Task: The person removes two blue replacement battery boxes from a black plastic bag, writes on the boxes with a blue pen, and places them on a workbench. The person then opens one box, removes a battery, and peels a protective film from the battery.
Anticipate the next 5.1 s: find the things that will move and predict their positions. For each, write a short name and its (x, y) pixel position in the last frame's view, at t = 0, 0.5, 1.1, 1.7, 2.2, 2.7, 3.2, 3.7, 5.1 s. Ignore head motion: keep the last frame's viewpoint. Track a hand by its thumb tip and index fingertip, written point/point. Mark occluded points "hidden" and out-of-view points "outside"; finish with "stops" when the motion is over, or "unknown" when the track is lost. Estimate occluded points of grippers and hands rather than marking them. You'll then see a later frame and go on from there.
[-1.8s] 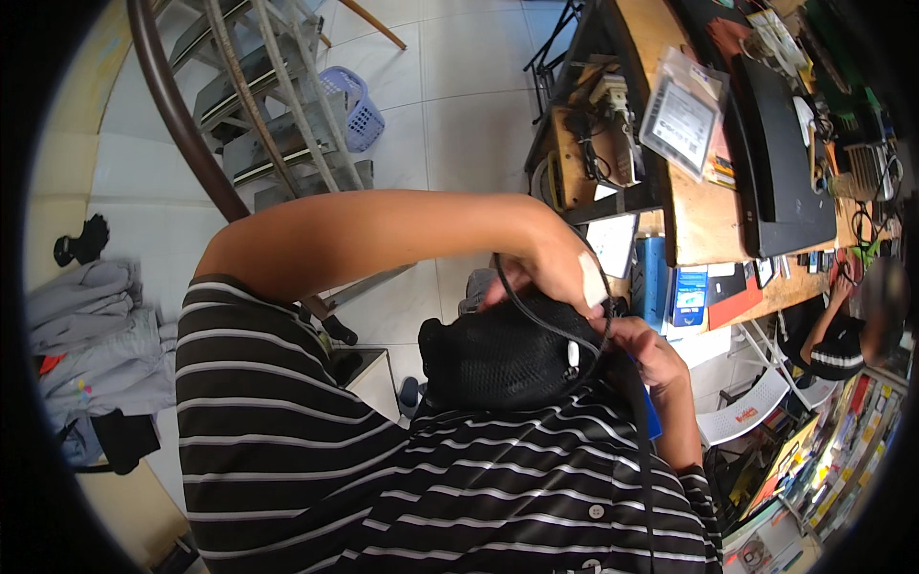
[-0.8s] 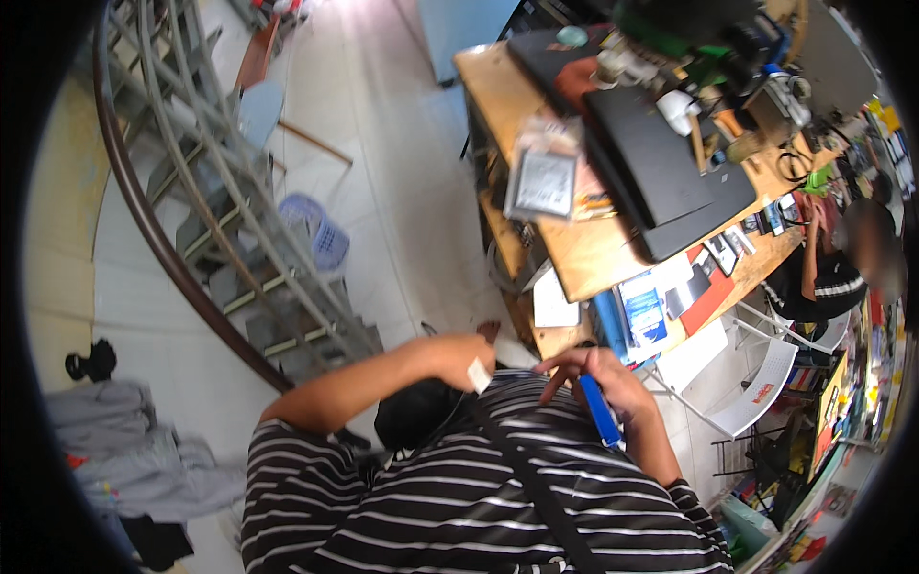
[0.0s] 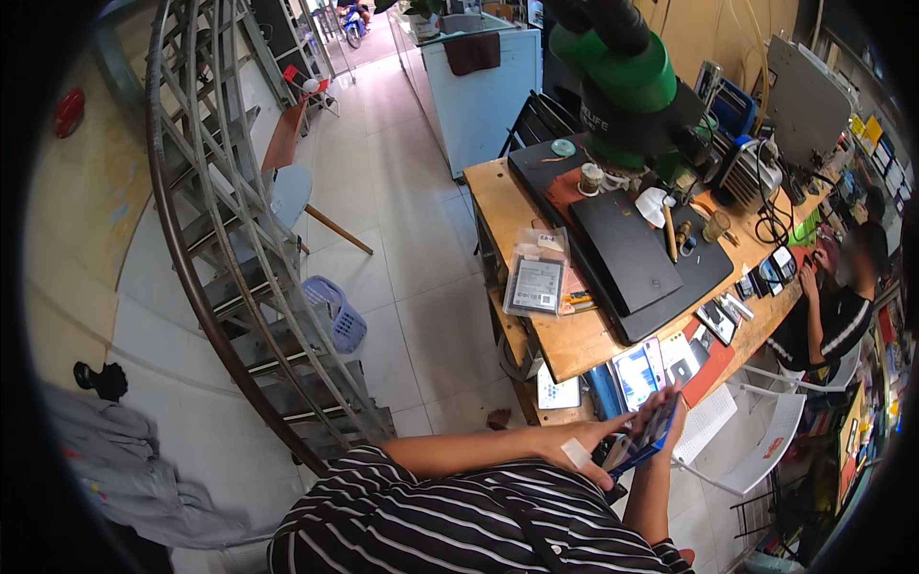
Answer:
blue replacement battery box: (642, 433) (622, 406) (602, 409) (586, 404) (606, 389) (644, 388) (661, 386) (649, 396) (649, 396)
blue replacement battery box: (638, 376) (638, 376) (646, 379) (633, 378) (679, 365) (720, 406) (727, 422) (712, 400) (705, 339)
left hand: (605, 488)/(632, 414) (615, 435)/(618, 409) (603, 419)/(606, 409) (578, 405)/(580, 404) (591, 380)/(606, 387) (616, 385)/(620, 381) (647, 371)/(660, 372) (650, 414)/(664, 389) (688, 353)/(707, 370)
right hand: (686, 385)/(664, 401) (663, 392)/(653, 396) (641, 405)/(664, 387) (613, 415)/(650, 387) (675, 398)/(668, 384) (722, 435)/(702, 412) (724, 453)/(709, 430) (720, 440)/(690, 409) (678, 402)/(687, 390)

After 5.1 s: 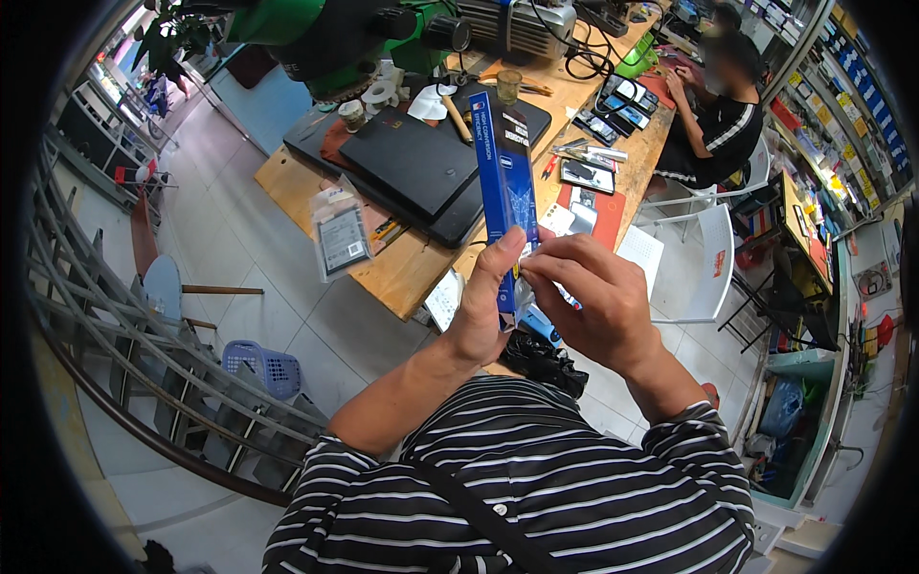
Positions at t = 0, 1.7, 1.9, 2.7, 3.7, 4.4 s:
blue replacement battery box: (504, 201) (423, 251) (394, 251) (415, 247) (433, 174) (433, 174)
battery in clear plastic sleeve: (340, 232) (340, 232) (340, 232) (340, 232) (347, 234) (423, 345)
small white printed sticker: hidden (470, 288) (438, 282) (469, 292) (550, 288) hidden
left hand: (499, 226)/(548, 229) (399, 285)/(469, 244) (378, 286)/(455, 235) (387, 298)/(458, 246) (349, 229)/(332, 269) (416, 331)/(429, 303)
right hand: (535, 279)/(530, 262) (487, 299)/(484, 291) (470, 316)/(468, 281) (495, 288)/(489, 281) (554, 287)/(545, 277) (508, 339)/(479, 320)

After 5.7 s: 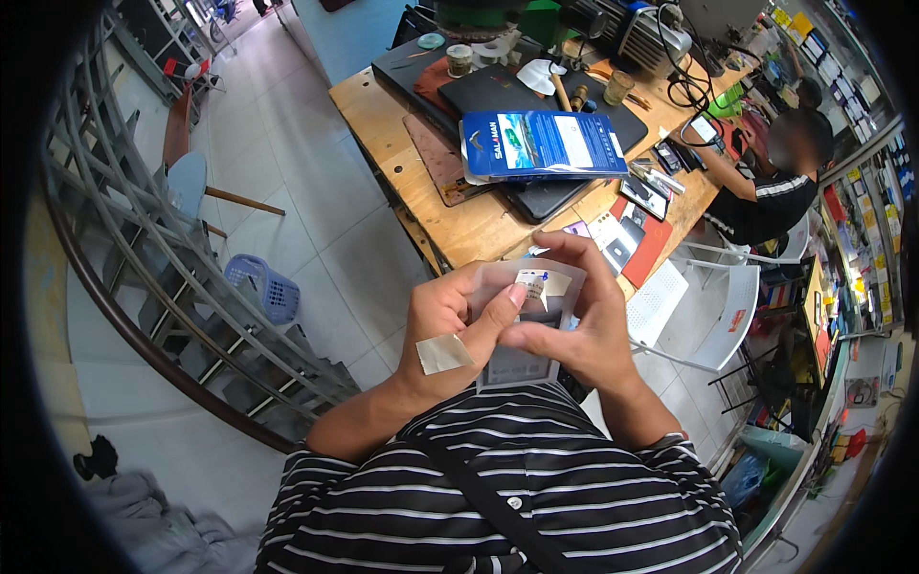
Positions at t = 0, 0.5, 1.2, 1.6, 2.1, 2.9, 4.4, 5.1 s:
battery in clear plastic sleeve: (523, 324) (524, 321) (537, 325) (523, 305) (512, 298) (538, 273) (541, 285) (511, 295)
small white printed sticker: (530, 283) (529, 279) (537, 284) (534, 273) (520, 277) (547, 260) (529, 269) (512, 269)
left hand: (516, 293)/(529, 276) (506, 279)/(520, 277) (510, 302)/(526, 278) (513, 292)/(519, 272) (494, 271)/(508, 263) (537, 301)/(538, 272) (514, 292)/(509, 233) (478, 252)/(509, 252)
right hand: (500, 342)/(538, 234) (559, 258)/(537, 282) (563, 261)/(543, 275) (550, 278)/(537, 282) (563, 281)/(546, 277) (559, 297)/(556, 284) (584, 265)/(583, 251) (550, 276)/(566, 244)

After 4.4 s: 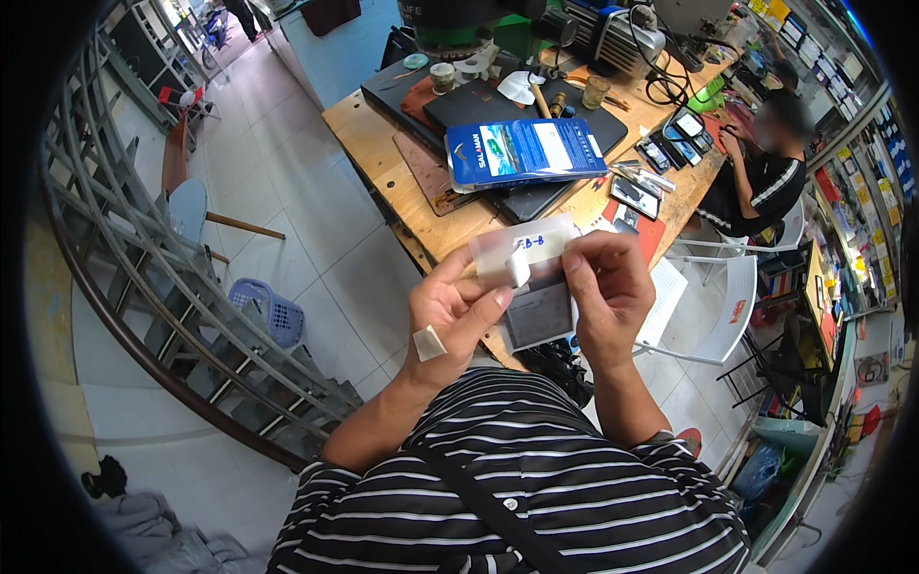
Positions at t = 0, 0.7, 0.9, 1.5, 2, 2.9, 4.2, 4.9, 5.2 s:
battery in clear plastic sleeve: (531, 284) (503, 295) (501, 287) (497, 285) (497, 274) (481, 265) stops
small white printed sticker: (517, 268) (502, 270) (497, 268) (593, 191) (565, 191) (549, 165) (537, 155) (553, 172) (525, 190)
left hand: (504, 290)/(497, 236) (468, 255)/(498, 254) (464, 253)/(494, 248) (461, 246)/(491, 243) (488, 261)/(497, 257) (468, 244)/(479, 239) (458, 238)/(462, 219) (452, 234)/(453, 221) (470, 247)/(469, 229)
right hand: (569, 261)/(568, 247) (539, 274)/(551, 243) (532, 277)/(554, 240) (574, 249)/(576, 237) (515, 271)/(583, 183) (505, 252)/(562, 158) (501, 246)/(550, 143) (508, 242)/(552, 162) (493, 244)/(536, 171)

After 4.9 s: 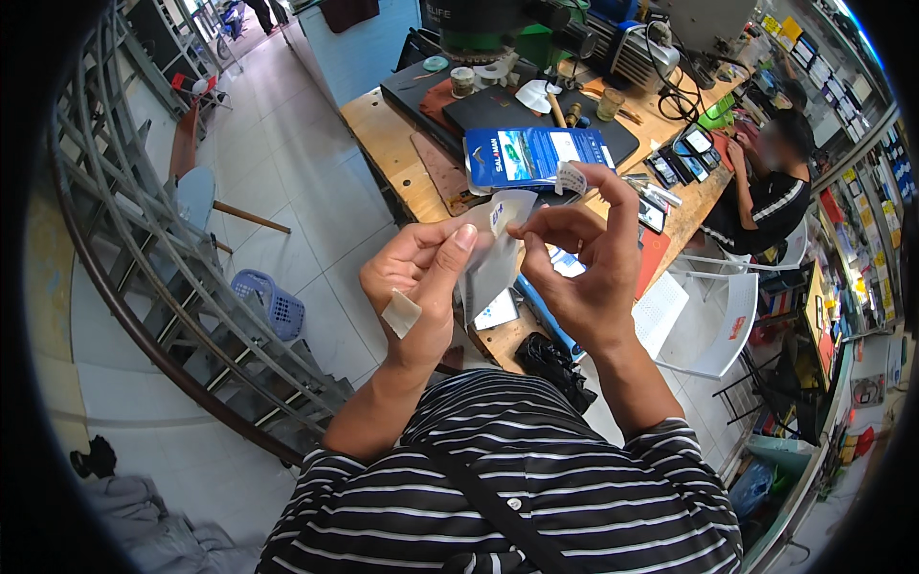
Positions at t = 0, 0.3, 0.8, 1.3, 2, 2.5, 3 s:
battery in clear plastic sleeve: (492, 258) (499, 262) (497, 262) (500, 263) (502, 252) (510, 268) (543, 244)
small white printed sticker: (570, 179) (544, 194) (552, 187) (534, 191) (585, 188) (584, 185) (631, 193)
left hand: (471, 233)/(471, 221) (488, 246)/(487, 229) (480, 230)/(479, 221) (495, 241)/(491, 229) (468, 224)/(467, 222) (478, 211)/(465, 199) (535, 267)/(541, 245)
right hand: (523, 244)/(570, 170) (508, 246)/(556, 177) (518, 242)/(562, 172) (515, 242)/(551, 174) (524, 242)/(589, 168) (551, 242)/(580, 183) (571, 244)/(622, 183)

